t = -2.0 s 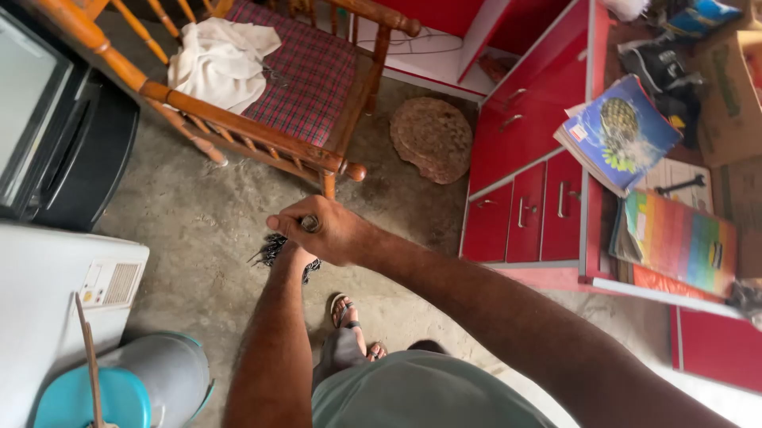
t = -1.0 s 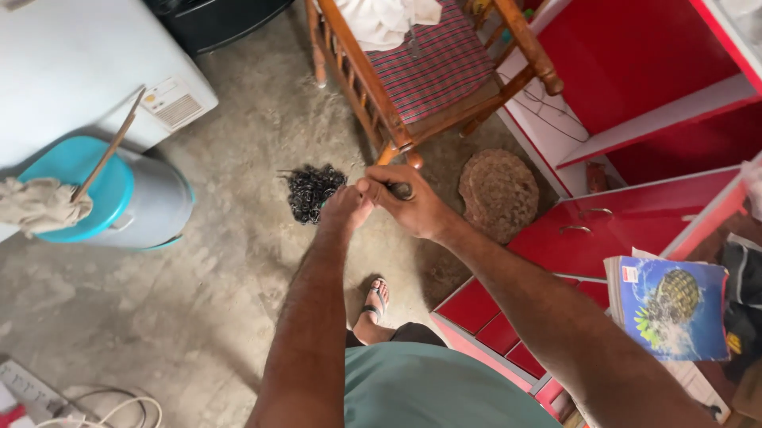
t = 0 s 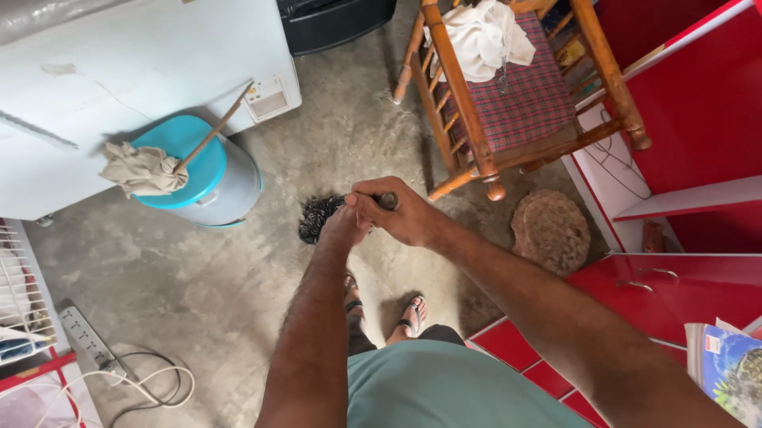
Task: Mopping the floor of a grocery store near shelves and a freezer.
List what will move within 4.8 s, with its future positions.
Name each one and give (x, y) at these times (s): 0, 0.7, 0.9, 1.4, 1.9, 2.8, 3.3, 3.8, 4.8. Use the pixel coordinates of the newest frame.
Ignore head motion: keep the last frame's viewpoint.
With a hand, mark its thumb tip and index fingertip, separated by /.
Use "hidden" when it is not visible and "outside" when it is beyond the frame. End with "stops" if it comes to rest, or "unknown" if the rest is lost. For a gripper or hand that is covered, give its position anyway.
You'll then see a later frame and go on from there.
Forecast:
black string mop with metal handle: (321, 218) (300, 202) (305, 200) (307, 201) (294, 189) (323, 216) (316, 213) (269, 209) (261, 145)
left hand: (369, 214)/(362, 203) (359, 207)/(346, 195) (359, 212)/(348, 199) (368, 201)/(361, 190) (359, 200)/(357, 192) (355, 196)/(348, 193) (354, 189)/(348, 183) (306, 186)/(308, 174) (309, 180)/(305, 170)
right hand: (348, 197)/(361, 218) (311, 187)/(326, 209) (316, 191)/(334, 211) (314, 179)/(335, 199) (296, 177)/(310, 194) (292, 127)/(314, 163) (295, 123)/(311, 159) (212, 114)/(233, 146) (291, 219)/(295, 196)

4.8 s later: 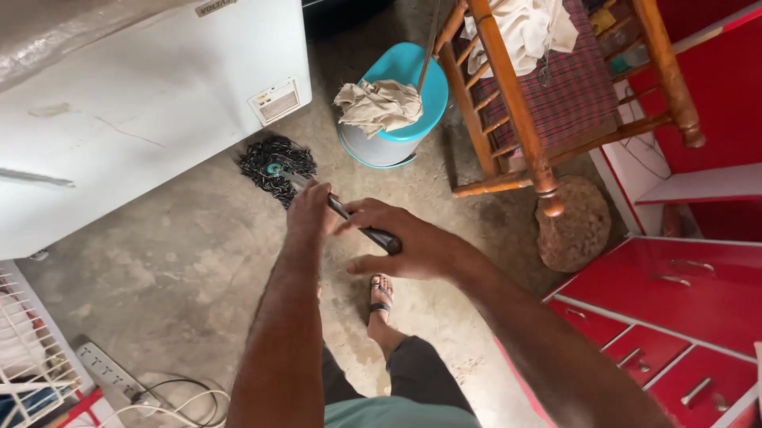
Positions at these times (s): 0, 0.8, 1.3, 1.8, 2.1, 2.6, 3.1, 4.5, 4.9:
black string mop with metal handle: (292, 180) (302, 141) (236, 156) (239, 155) (272, 141) (171, 208) (118, 237) (58, 284) (102, 242)
left hand: (338, 205)/(331, 195) (348, 168)/(350, 169) (300, 156)/(298, 152) (299, 173)/(294, 166) (326, 166)/(328, 162) (254, 208)/(261, 206) (204, 230)/(210, 227) (164, 255)/(170, 261) (218, 223)/(222, 215)
right hand: (350, 267)/(348, 238) (339, 171)/(357, 197) (276, 104)/(295, 137) (252, 162)/(261, 186) (269, 185)/(291, 199) (221, 208)/(226, 221) (114, 257)/(130, 264) (76, 323)/(81, 327) (115, 259)/(167, 273)

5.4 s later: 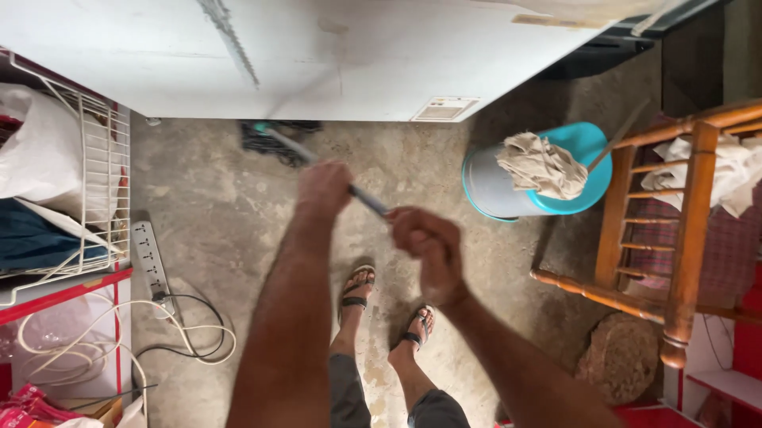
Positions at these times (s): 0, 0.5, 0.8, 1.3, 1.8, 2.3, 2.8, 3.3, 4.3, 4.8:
black string mop with metal handle: (289, 144) (216, 124) (254, 131) (285, 142) (151, 196) (234, 206) (188, 230) (246, 260) (262, 328) (361, 303)
left hand: (342, 191)/(336, 190) (279, 168)/(279, 167) (325, 150)/(319, 159) (349, 160)/(345, 165) (222, 219)/(213, 219) (335, 197)/(332, 208) (279, 234)/(273, 233) (343, 242)/(336, 246) (330, 299)/(318, 298) (407, 258)/(403, 256)
right hand: (413, 232)/(410, 254) (314, 208)/(321, 231) (374, 177)/(376, 207) (435, 159)/(432, 185) (236, 275)/(238, 290) (399, 230)/(374, 236) (330, 288)/(321, 307) (414, 325)/(406, 347) outside (515, 413)/(493, 404)

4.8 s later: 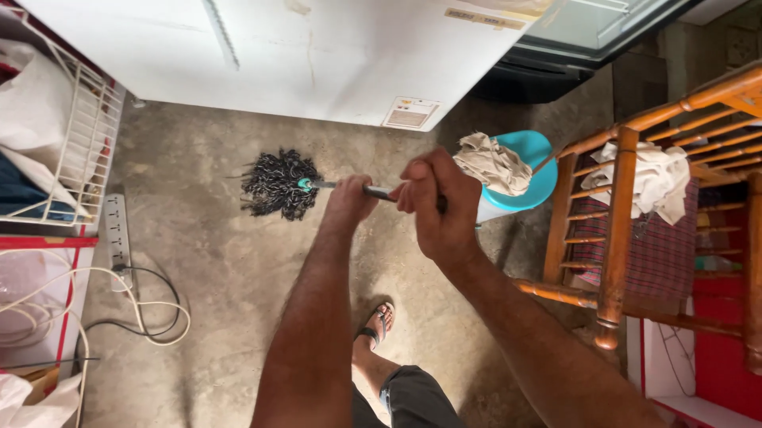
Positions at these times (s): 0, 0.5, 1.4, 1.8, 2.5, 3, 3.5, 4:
black string mop with metal handle: (320, 184) (264, 207) (251, 216) (290, 232) (332, 227) (247, 232) (252, 218) (198, 262)
left hand: (371, 188)/(368, 189) (300, 160)/(327, 147) (324, 186)/(332, 189) (364, 197)/(368, 202) (420, 233)/(416, 237) (339, 255)/(331, 251) (345, 234)/(339, 222) (305, 260)/(288, 268)
right hand: (415, 161)/(407, 179) (257, 161)/(285, 180) (280, 213)/(295, 207) (347, 232)/(351, 223) (442, 247)/(445, 249) (355, 273)/(350, 266) (353, 241)/(353, 243) (314, 286)/(299, 277)

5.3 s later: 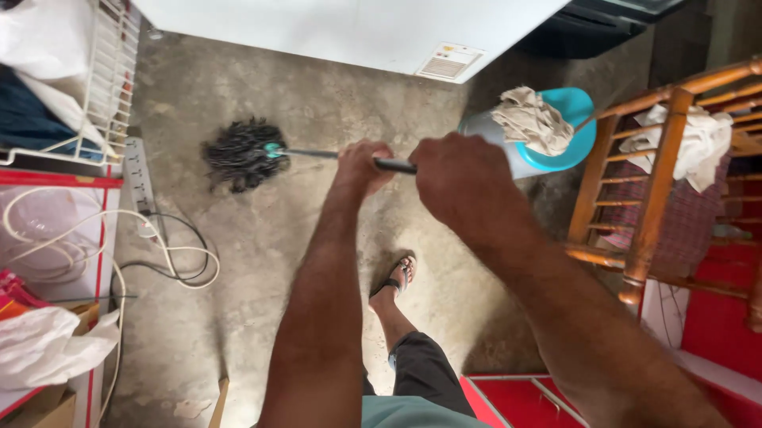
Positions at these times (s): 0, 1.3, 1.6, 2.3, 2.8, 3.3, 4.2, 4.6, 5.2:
black string mop with metal handle: (305, 152) (521, 192) (473, 184) (237, 212) (223, 210) (156, 248) (115, 257) (150, 244) (142, 256)
left hand: (389, 164)/(386, 165) (520, 213)/(515, 211) (484, 211)/(475, 206) (327, 213)/(314, 219) (308, 222)/(307, 224) (268, 228)/(257, 230) (215, 220)/(200, 222) (244, 214)/(230, 216) (247, 230)/(237, 222)
right hand: (422, 170)/(422, 171) (543, 235)/(539, 252) (510, 211)/(505, 230) (355, 222)/(355, 241) (336, 241)/(349, 262) (263, 270)/(260, 272) (207, 277)/(210, 275) (238, 256)/(236, 259) (268, 257)/(256, 249)

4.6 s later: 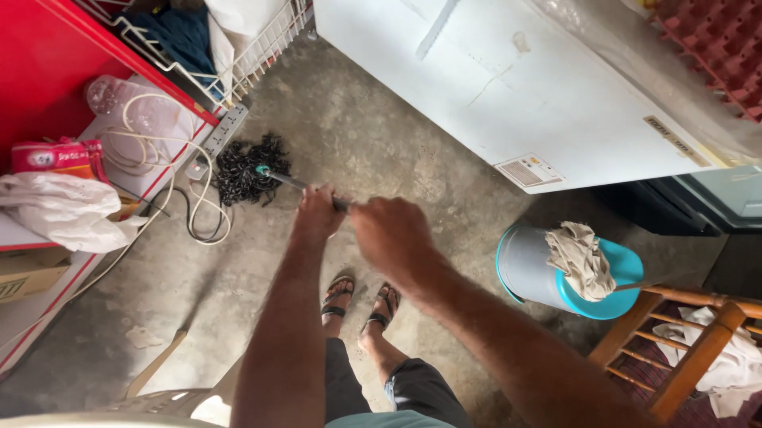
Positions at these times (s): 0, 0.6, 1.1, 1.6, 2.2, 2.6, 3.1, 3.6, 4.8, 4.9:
black string mop with metal handle: (283, 178) (264, 185) (234, 222) (224, 198) (190, 187) (207, 199) (245, 190) (195, 243) (220, 266) (232, 242)
left hand: (348, 196)/(332, 193) (337, 211)/(331, 201) (320, 243)/(307, 241) (288, 196)/(283, 199) (265, 181)/(256, 186) (267, 196)/(259, 200) (303, 185)/(298, 191) (281, 244)/(274, 245) (290, 247)/(288, 249) (300, 227)/(296, 226)
right hand: (365, 219)/(359, 221) (376, 234)/(364, 224) (349, 278)/(340, 256) (279, 227)/(280, 225) (211, 171)/(227, 180) (230, 209)/(244, 215) (286, 203)/(293, 201) (291, 266)/(290, 265) (297, 270)/(300, 268) (306, 253)/(308, 251)

